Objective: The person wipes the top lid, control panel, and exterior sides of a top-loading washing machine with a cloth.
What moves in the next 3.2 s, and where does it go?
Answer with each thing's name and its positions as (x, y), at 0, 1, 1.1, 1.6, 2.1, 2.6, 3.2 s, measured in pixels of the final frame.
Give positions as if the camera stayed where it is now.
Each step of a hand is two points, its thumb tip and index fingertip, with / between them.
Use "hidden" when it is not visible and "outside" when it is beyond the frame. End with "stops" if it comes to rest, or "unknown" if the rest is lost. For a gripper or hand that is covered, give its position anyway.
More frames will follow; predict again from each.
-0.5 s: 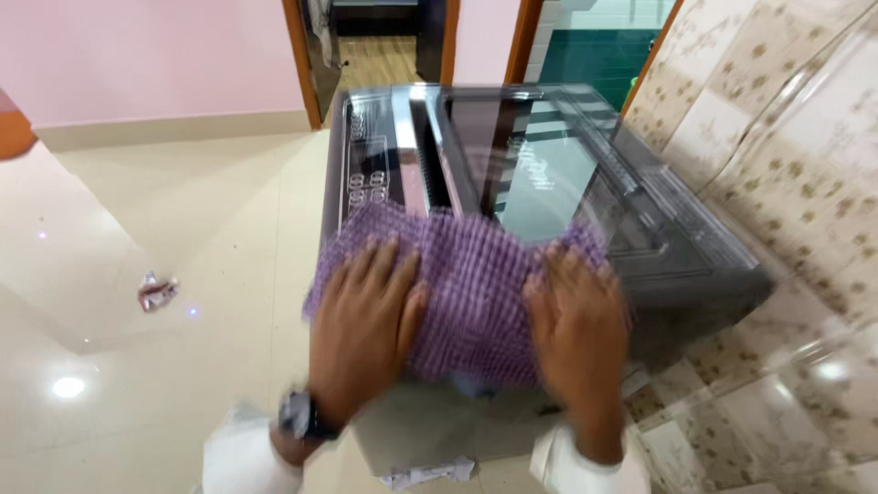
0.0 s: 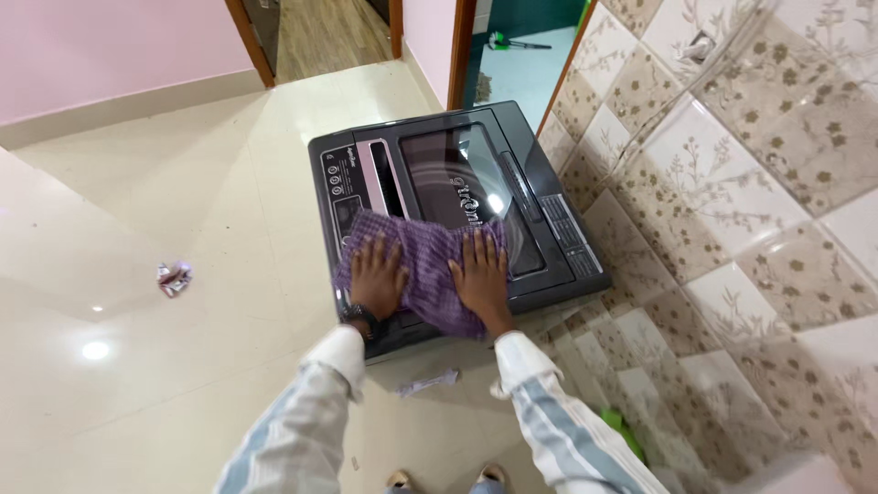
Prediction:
purple checkered cloth: (425, 270) (414, 263) (413, 254) (396, 155) (400, 167) (398, 167) (476, 67)
glass washing machine lid: (460, 206) (460, 206) (460, 206) (460, 206) (460, 206) (469, 190) (531, 158)
left hand: (405, 267)/(398, 238) (391, 258)/(394, 230) (390, 253)/(393, 225) (382, 147)/(387, 124) (382, 159)/(395, 136) (377, 167)/(388, 160) (437, 82)/(458, 67)
right hand: (451, 259)/(468, 230) (434, 274)/(453, 243) (434, 268)/(453, 238) (407, 179)/(431, 163) (403, 195)/(439, 190) (385, 197)/(412, 198) (469, 89)/(479, 88)

